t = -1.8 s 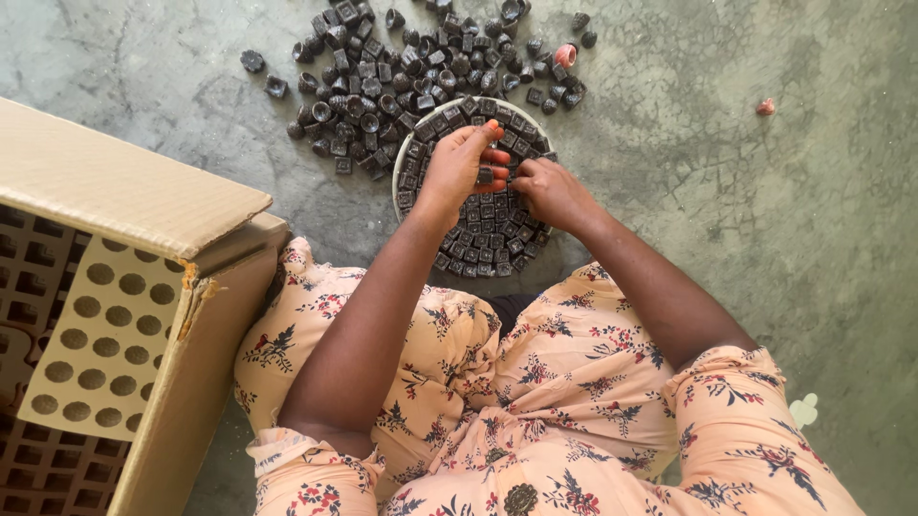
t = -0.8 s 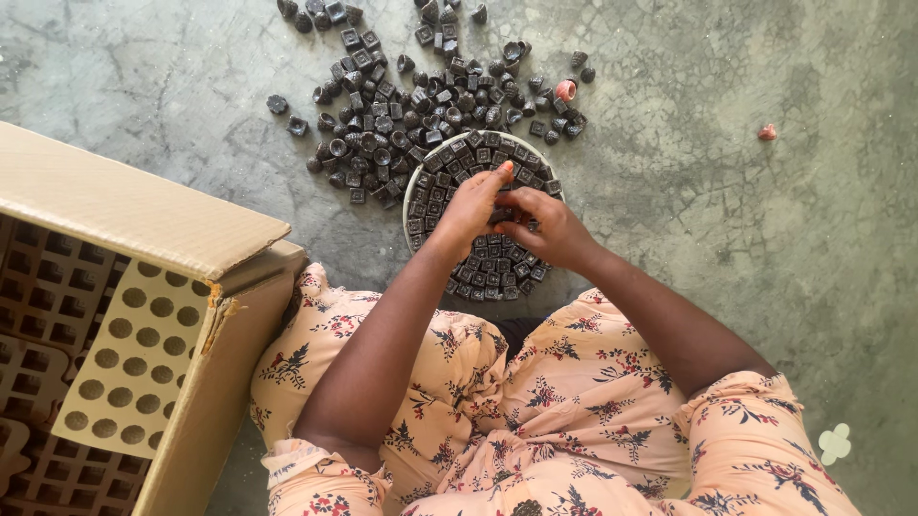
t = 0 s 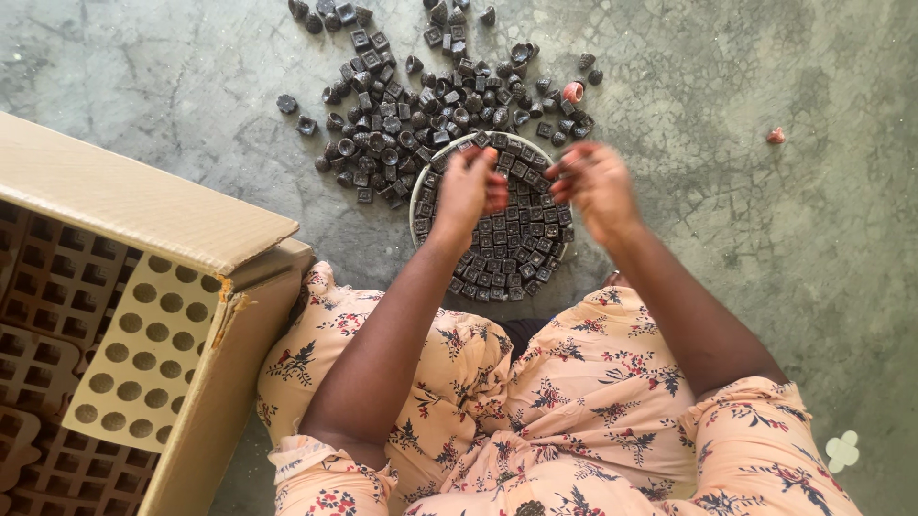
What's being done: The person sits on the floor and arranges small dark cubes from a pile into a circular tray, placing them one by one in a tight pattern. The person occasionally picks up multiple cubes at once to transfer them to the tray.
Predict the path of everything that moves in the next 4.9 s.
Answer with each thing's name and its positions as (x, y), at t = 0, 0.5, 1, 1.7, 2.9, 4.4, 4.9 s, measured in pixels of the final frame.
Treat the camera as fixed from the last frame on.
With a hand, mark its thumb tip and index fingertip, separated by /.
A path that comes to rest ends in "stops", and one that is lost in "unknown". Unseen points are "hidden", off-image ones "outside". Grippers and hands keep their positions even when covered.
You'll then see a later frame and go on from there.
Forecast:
small dark cube: (556, 172) (597, 143) (536, 188) (529, 193) (521, 190) hidden hidden
small dark cube: (545, 129) (545, 129) (545, 129) (545, 129) (545, 129) (546, 122) (515, 169)
left hand: (485, 150)/(484, 148) (488, 146)/(487, 129) (496, 146)/(495, 136) (506, 150)/(504, 140) (478, 132)/(493, 137) (433, 104)/(453, 106) (437, 106)/(458, 108)
right hand: (582, 148)/(579, 146) (596, 145)/(593, 133) (545, 191)/(531, 182) (529, 202)/(530, 191) (517, 201)/(523, 182) (549, 133)/(553, 123) (521, 180)/(524, 160)

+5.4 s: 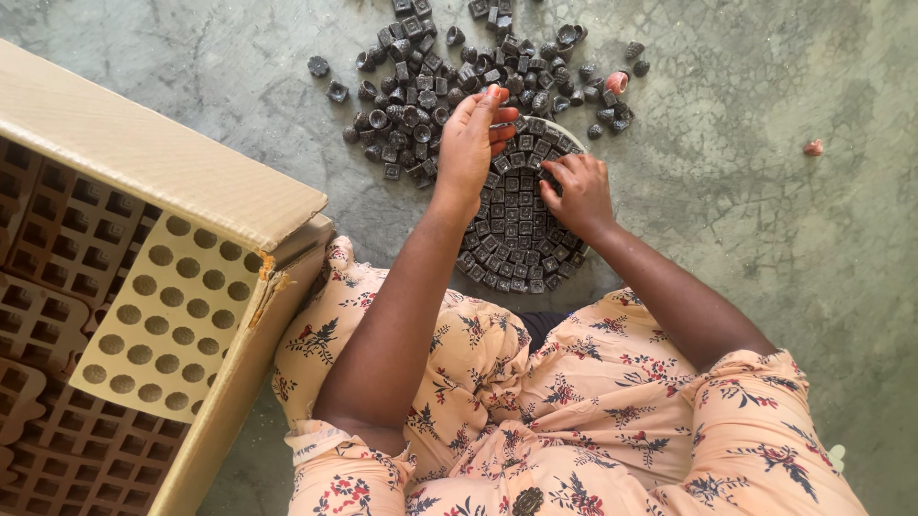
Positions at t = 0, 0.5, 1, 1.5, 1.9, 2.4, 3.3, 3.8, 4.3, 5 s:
right hand: (542, 184)/(546, 165) (544, 183)/(552, 173) (541, 192)/(550, 180) (547, 188)/(552, 178) (547, 188)/(554, 182) (546, 185)/(556, 183) (545, 184)/(550, 175) (542, 185)/(550, 170) (543, 184)/(559, 156) (536, 181)/(558, 135)

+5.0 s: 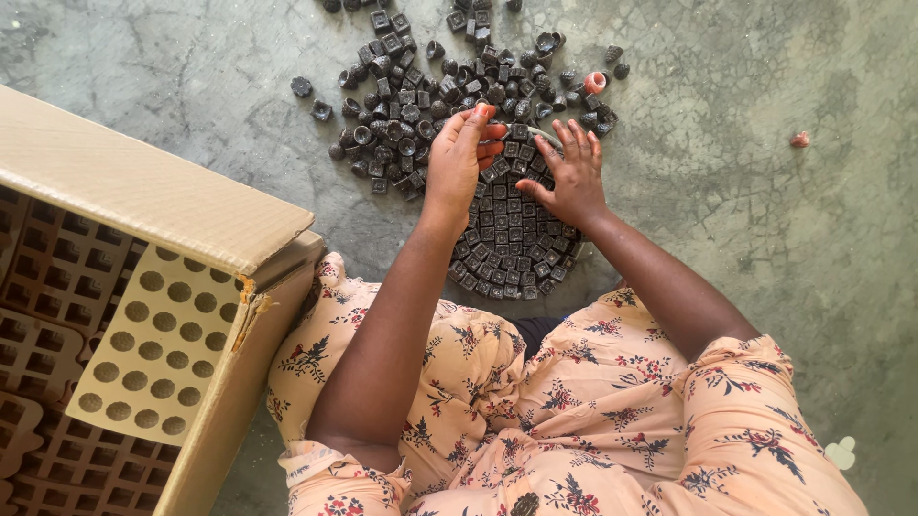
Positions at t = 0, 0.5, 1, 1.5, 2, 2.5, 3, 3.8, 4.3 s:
right hand: (521, 185)/(540, 137) (539, 144)/(542, 141) (537, 143)/(541, 137) (534, 144)/(541, 141) (541, 141)/(543, 133) (514, 173)/(529, 130) (515, 181)/(528, 135) (518, 181)/(534, 129) (597, 104)/(573, 91)

